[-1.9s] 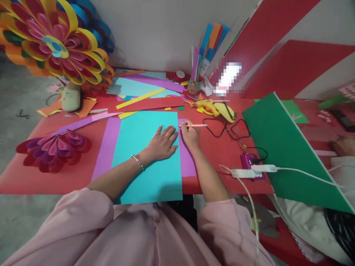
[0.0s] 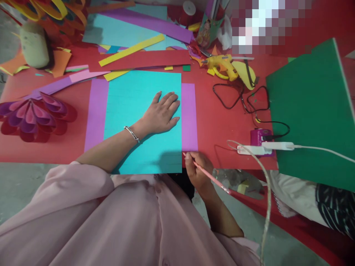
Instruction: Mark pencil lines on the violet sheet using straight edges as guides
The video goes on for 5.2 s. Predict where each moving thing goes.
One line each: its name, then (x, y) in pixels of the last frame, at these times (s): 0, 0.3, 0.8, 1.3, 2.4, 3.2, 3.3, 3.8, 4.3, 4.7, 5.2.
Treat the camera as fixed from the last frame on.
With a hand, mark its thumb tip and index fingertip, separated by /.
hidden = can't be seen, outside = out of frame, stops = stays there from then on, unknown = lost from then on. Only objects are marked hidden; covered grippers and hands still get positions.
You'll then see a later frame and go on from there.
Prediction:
pink pencil: (206, 173) (208, 169) (208, 168) (199, 174) (191, 156) (191, 102) (193, 91) (193, 87) (200, 145) (192, 185) (187, 129)
left hand: (179, 119)/(181, 104) (179, 119)/(181, 104) (180, 120)/(181, 105) (183, 130)/(181, 104) (180, 123)/(181, 104) stops
right hand: (188, 154)/(185, 160) (188, 153)/(186, 159) (188, 152)/(186, 158) (184, 152)/(182, 152) (182, 138)/(180, 140) (182, 96)/(181, 102) (183, 87)/(181, 93) (183, 83)/(182, 90) (185, 131)/(182, 136) (183, 158)/(179, 158) (184, 119)/(179, 113)

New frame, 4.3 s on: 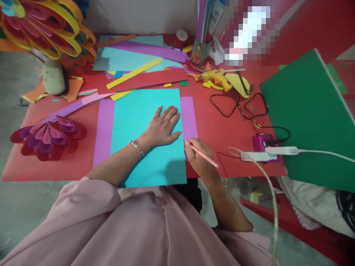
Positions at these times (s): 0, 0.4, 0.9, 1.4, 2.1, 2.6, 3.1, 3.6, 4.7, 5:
pink pencil: (202, 154) (197, 196) (189, 139) (186, 126) stops
turquoise paper sheet: (147, 135) (147, 133) (147, 135) (145, 137) (140, 139) (140, 138) (141, 137) (142, 136) (144, 131) (144, 130)
left hand: (181, 133)/(181, 116) (182, 134)/(181, 116) (181, 133)/(181, 115) (180, 136)/(180, 114) (174, 137)/(174, 114) unknown
right hand: (186, 141)/(184, 146) (186, 168)/(183, 169) (185, 130)/(180, 125) (183, 119)/(181, 108) (184, 119)/(181, 110) (185, 119)/(181, 110) (185, 118)/(181, 111) (185, 118)/(181, 111) (185, 118)/(180, 111) (182, 118)/(180, 109)

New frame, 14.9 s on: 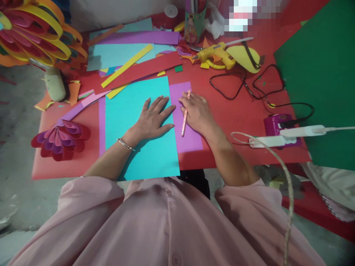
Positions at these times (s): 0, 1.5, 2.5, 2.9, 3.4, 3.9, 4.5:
pink pencil: (186, 114) (185, 116) (176, 108) (177, 109) (178, 106) (181, 103) (191, 88)
turquoise paper sheet: (140, 126) (140, 132) (139, 135) stops
right hand: (181, 106)/(177, 101) (183, 108)/(178, 101) (172, 101)/(167, 97) (172, 101)/(174, 101) (169, 101)/(175, 99) (172, 93)/(174, 94) (173, 81)/(174, 85)

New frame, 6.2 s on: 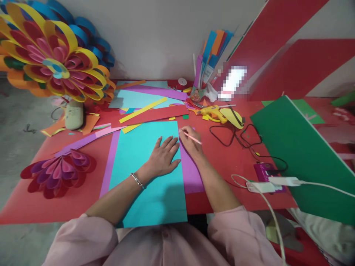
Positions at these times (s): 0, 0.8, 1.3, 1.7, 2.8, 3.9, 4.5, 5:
pink pencil: (191, 137) (191, 139) (191, 139) (190, 140) (189, 143) (189, 145) (190, 151) (193, 157)
right hand: (180, 130)/(180, 133) (180, 131)/(181, 135) (180, 131)/(181, 134) (180, 131)/(181, 134) (180, 132)/(180, 137) (180, 134)/(181, 138) (180, 140)/(182, 145) (182, 144)/(183, 148)

